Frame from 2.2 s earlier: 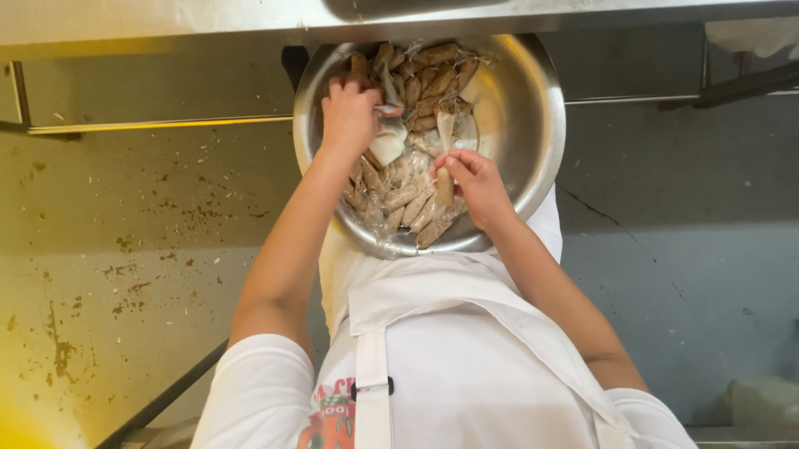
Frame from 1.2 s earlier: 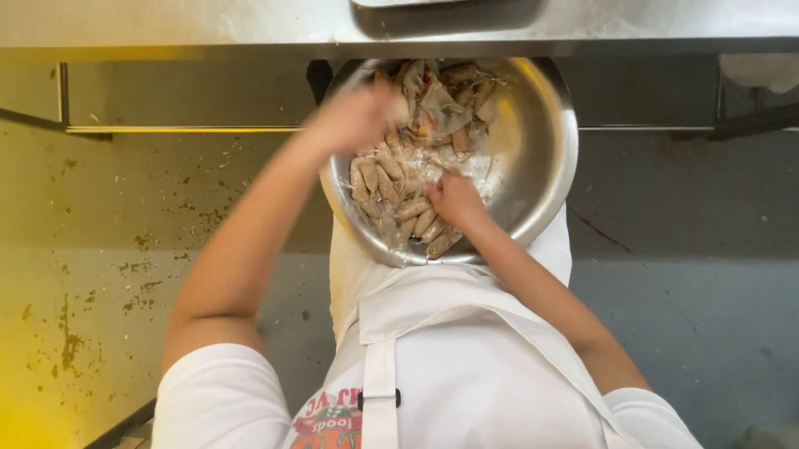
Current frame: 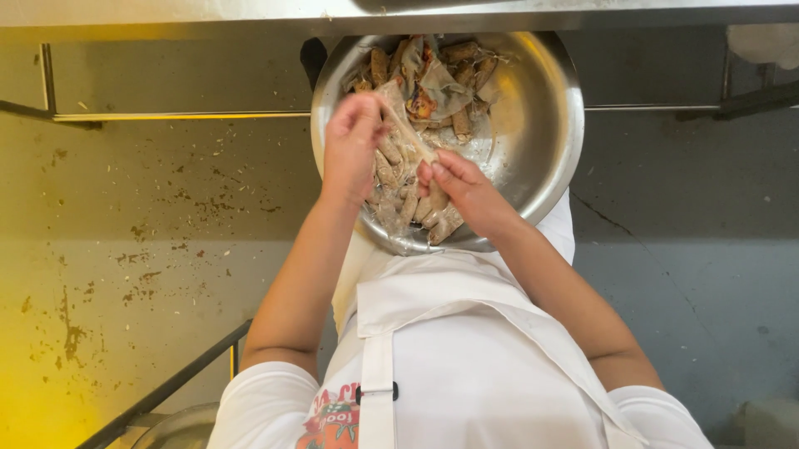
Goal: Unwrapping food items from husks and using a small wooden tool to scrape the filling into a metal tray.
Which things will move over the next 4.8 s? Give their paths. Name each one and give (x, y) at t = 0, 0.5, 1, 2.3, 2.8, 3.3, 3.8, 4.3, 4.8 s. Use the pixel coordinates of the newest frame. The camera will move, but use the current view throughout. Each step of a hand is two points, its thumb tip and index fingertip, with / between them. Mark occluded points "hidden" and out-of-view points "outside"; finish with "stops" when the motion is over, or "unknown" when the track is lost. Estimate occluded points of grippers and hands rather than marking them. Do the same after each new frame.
printed wiping cloth: (432, 82) (432, 82) (432, 82) (432, 82) (432, 82) (432, 82) (432, 76) (456, 134) (436, 107)
small plastic-wrapped meat roll: (437, 191) (490, 185) (628, 171) (440, 167) (448, 184) (454, 193) (490, 166) (455, 130) (395, 62)
left hand: (374, 96)/(382, 100) (445, 173)/(439, 172) outside (440, 136)/(448, 148) (450, 169)/(453, 168) (454, 172)/(455, 168) (433, 115)/(432, 113) (447, 102)/(461, 113) (372, 72)/(385, 68)
right hand: (434, 166)/(424, 183) (458, 172)/(457, 186) (649, 174)/(624, 189) (454, 154)/(457, 149) (459, 166)/(456, 152) (458, 175)/(453, 159) (493, 141)/(483, 141) (474, 145)/(467, 151) (419, 175)/(429, 173)

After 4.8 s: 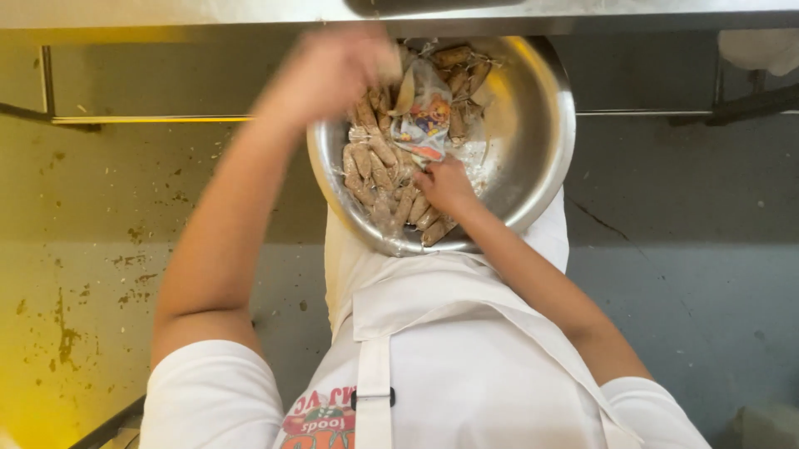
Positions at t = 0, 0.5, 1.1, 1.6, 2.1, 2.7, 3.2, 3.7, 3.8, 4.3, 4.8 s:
small plastic-wrapped meat roll: hidden (433, 164) (442, 199) (495, 176) (555, 149) (508, 142) (466, 132) (455, 190) (453, 197) (450, 197) (476, 186)
left hand: (366, 73)/(380, 69) (424, 162)/(425, 162) (396, 94)/(408, 112) (434, 183)/(442, 168) unknown
right hand: (415, 176)/(425, 174) (434, 151)/(432, 152) (442, 172)/(432, 183) (456, 176)/(457, 189) (555, 144)/(538, 155) (516, 100)/(511, 116) (494, 120)/(489, 127) (459, 163)/(457, 158) (455, 170)/(453, 163) (452, 173)/(453, 164) (477, 153)/(468, 156)

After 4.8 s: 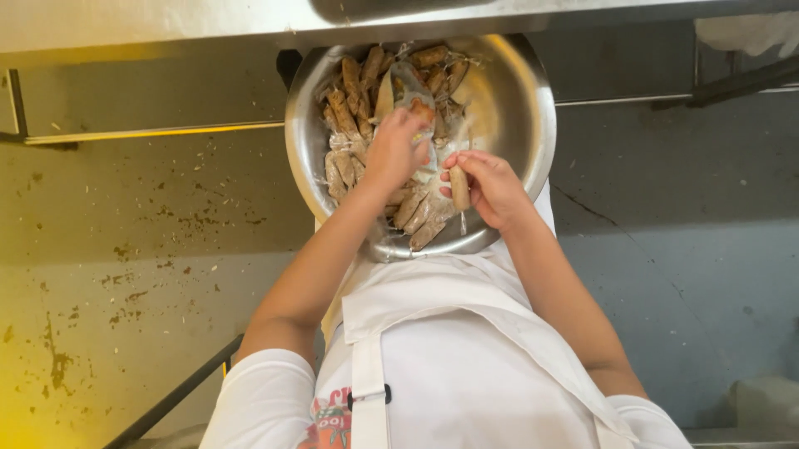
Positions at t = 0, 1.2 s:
printed wiping cloth: (415, 106) (455, 137)
left hand: (428, 141)/(428, 135) outside
right hand: (459, 155)/(450, 159) (382, 100)/(362, 72)

